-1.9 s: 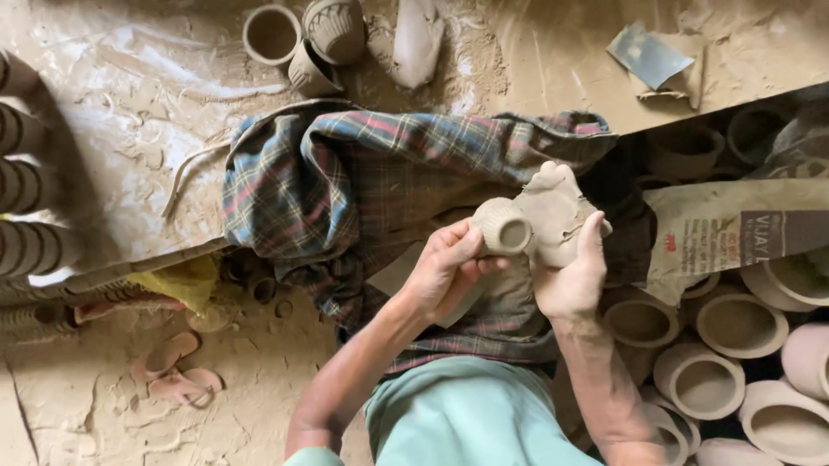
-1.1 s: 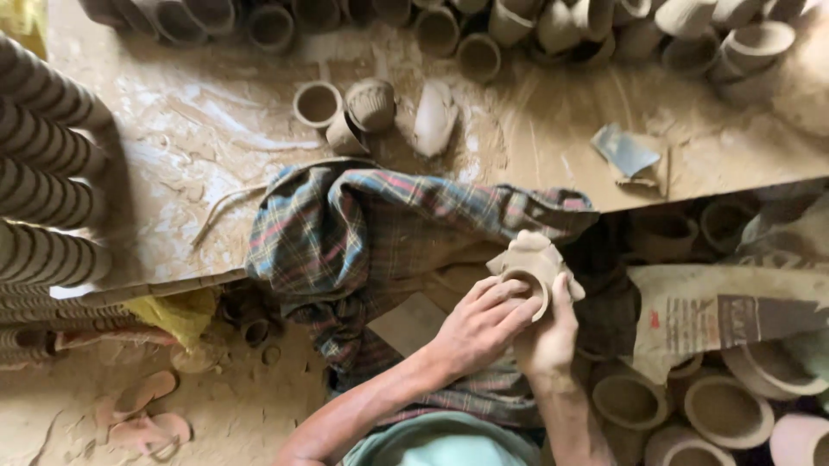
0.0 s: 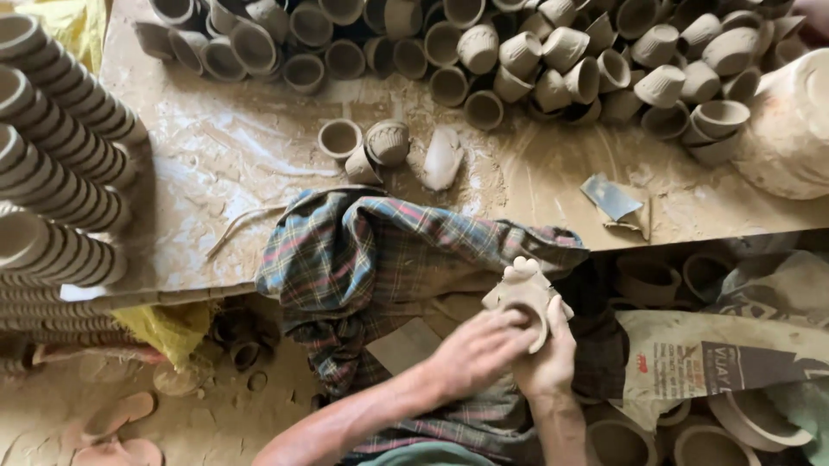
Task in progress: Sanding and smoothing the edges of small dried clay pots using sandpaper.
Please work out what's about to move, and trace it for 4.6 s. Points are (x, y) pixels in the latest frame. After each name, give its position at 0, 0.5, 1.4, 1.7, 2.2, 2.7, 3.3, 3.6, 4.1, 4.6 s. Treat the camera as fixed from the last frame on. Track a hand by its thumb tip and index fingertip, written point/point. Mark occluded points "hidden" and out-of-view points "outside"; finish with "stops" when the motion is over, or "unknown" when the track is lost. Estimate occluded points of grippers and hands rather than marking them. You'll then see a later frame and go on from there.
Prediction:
small patterned clay pot: (523, 324) (517, 309) (507, 309) (486, 304) (515, 320) (497, 292) (503, 303) (507, 314) (483, 325) (499, 323)
worn clay-covered sandpaper piece: (528, 293) (534, 290) (537, 303) (536, 319) (526, 300) (527, 314) (532, 307) (533, 309) (529, 325) (531, 322)
left hand: (510, 343)/(529, 323) (504, 336)/(520, 307) (498, 339)/(506, 323) (466, 307)/(486, 300) (504, 356)/(522, 333) (504, 350)/(516, 324) (502, 344)/(512, 320) (503, 352)/(511, 322) (459, 316)/(486, 315) (489, 348)/(497, 333)
right hand: (559, 302)/(524, 281) (561, 300)/(524, 279) (552, 304)/(521, 282) (556, 316)/(526, 295) (552, 310)/(516, 292) (546, 311)/(513, 289) (549, 315)/(515, 296) (550, 317)/(521, 294) (551, 320)/(518, 293) (553, 325)/(522, 292)

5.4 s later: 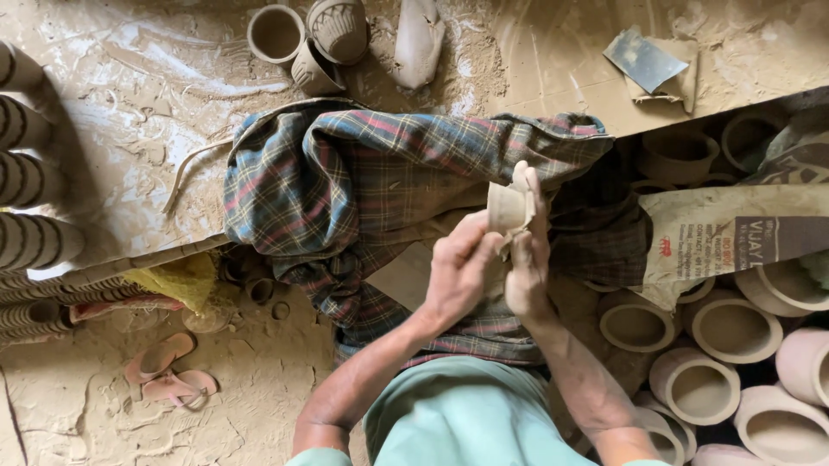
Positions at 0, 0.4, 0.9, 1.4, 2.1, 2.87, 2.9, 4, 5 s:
small patterned clay pot: (508, 210) (505, 224) (488, 218) (473, 230) (480, 219) (478, 188) (486, 201) (489, 228) (485, 210)
worn clay-covered sandpaper piece: (528, 210) (531, 204) (530, 211) (544, 223) (546, 226) (526, 212) (529, 207) (545, 221) (530, 204)
left hand: (496, 237)/(507, 218) (493, 274)/(516, 244) (475, 245)/(486, 233) (472, 252)/(467, 220) (457, 227)/(472, 233) (492, 231)/(492, 219) (494, 239)/(497, 226) (461, 229)/(465, 245) (495, 235)/(493, 228)
right hand: (534, 233)/(531, 172) (546, 210)/(520, 172) (552, 195)/(523, 163) (577, 198)/(543, 173) (602, 243)/(540, 173) (537, 217)/(513, 181) (540, 216)/(514, 184) (563, 230)/(536, 200) (516, 212)/(499, 197)

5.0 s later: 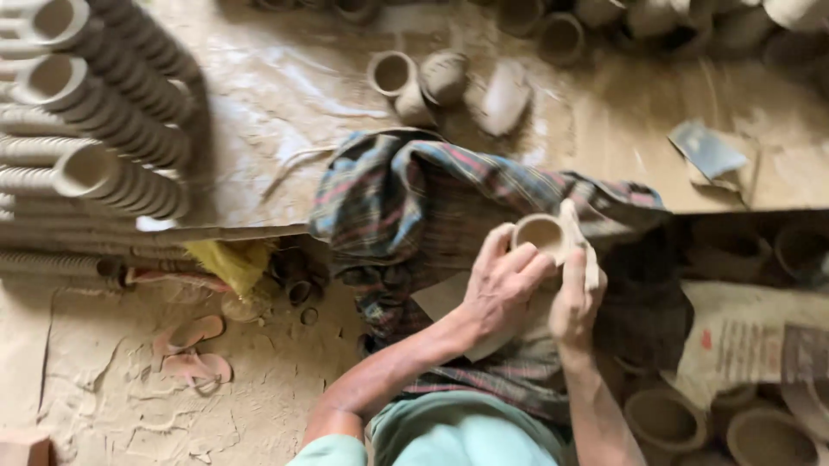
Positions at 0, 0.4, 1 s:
small patterned clay pot: (540, 241) (532, 216) (562, 219)
worn clay-covered sandpaper piece: (580, 249) (573, 249) (603, 239)
left hand: (545, 265)/(544, 256) (549, 258)/(545, 250) (563, 272)/(565, 256)
right hand: (566, 252)/(552, 239) (573, 253)/(565, 224) (604, 254)/(596, 227)

